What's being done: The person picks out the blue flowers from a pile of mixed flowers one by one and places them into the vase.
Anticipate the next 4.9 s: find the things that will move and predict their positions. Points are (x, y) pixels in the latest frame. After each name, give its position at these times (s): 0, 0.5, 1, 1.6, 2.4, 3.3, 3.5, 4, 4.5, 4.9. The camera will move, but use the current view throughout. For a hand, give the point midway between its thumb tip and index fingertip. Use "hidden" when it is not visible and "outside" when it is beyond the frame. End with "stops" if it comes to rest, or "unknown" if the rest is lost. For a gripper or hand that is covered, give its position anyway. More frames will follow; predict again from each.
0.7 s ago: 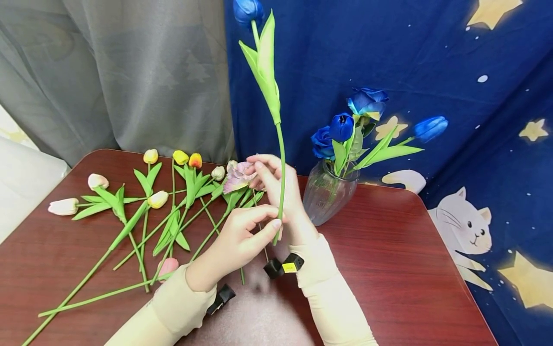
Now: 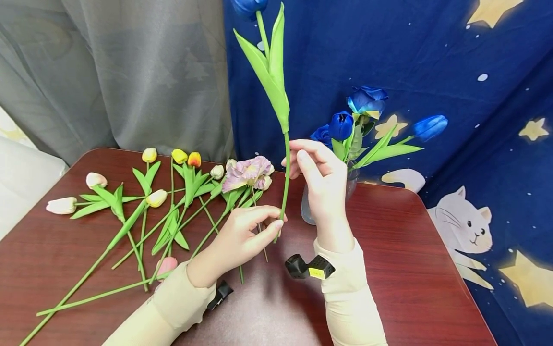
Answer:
blue tulip: (280, 100) (297, 105) (348, 111) (365, 120) (463, 128) (480, 125) (471, 122) (417, 121) (389, 131) (379, 136)
left hand: (279, 224) (279, 225) (278, 226) (282, 226) (279, 238) (263, 243) stops
right hand: (289, 149) (292, 157) (305, 163) (318, 168) (385, 152) (409, 135) (403, 133) (374, 141) (359, 151) (351, 157)

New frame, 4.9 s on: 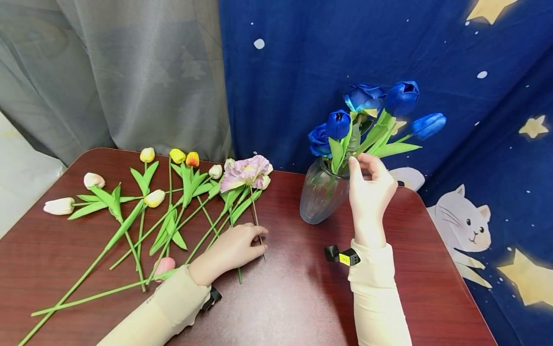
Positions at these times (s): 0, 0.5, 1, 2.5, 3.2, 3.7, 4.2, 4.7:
blue tulip: (377, 135) (367, 150) (371, 169) (367, 174) stops
pale purple ruffled flower: (247, 177) (247, 177) (247, 177) (273, 178) (235, 153) (202, 148) (203, 160) (203, 165)
left hand: (260, 241) (261, 243) (260, 243) (242, 220) (209, 201) (182, 193) (171, 209) (161, 221)
right hand: (350, 155) (345, 163) (344, 170) (335, 185) stops

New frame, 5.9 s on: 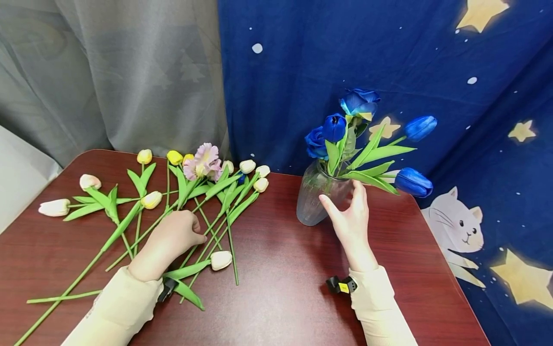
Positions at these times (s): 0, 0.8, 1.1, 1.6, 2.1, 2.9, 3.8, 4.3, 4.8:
blue tulip: (227, 196) (228, 196) (228, 193) (234, 187) (236, 170) (244, 163) (258, 170) (284, 185) (302, 199)
left hand: (191, 238) (193, 241) (195, 238) (199, 232) (207, 223) (217, 217) (232, 225) (251, 243) (262, 256)
right hand: (331, 186) (331, 186) (331, 186) (331, 186) (331, 186) (334, 188) (316, 202) (284, 223) (272, 239)

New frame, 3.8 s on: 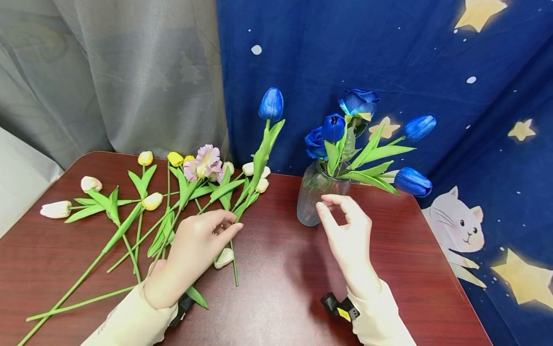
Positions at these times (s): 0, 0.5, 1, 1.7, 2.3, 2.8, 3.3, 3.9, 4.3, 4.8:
blue tulip: (257, 171) (283, 185) (302, 200) (312, 198) (375, 179) (415, 168) (460, 162) (464, 154) (436, 142) (396, 135)
left hand: (233, 226) (251, 243) (262, 256) (266, 255) (263, 255) (260, 261) (257, 262) stops
right hand: (316, 202) (284, 223) (272, 239) (283, 235) (332, 209) (362, 191) (392, 181) (396, 168) (383, 162) (363, 158)

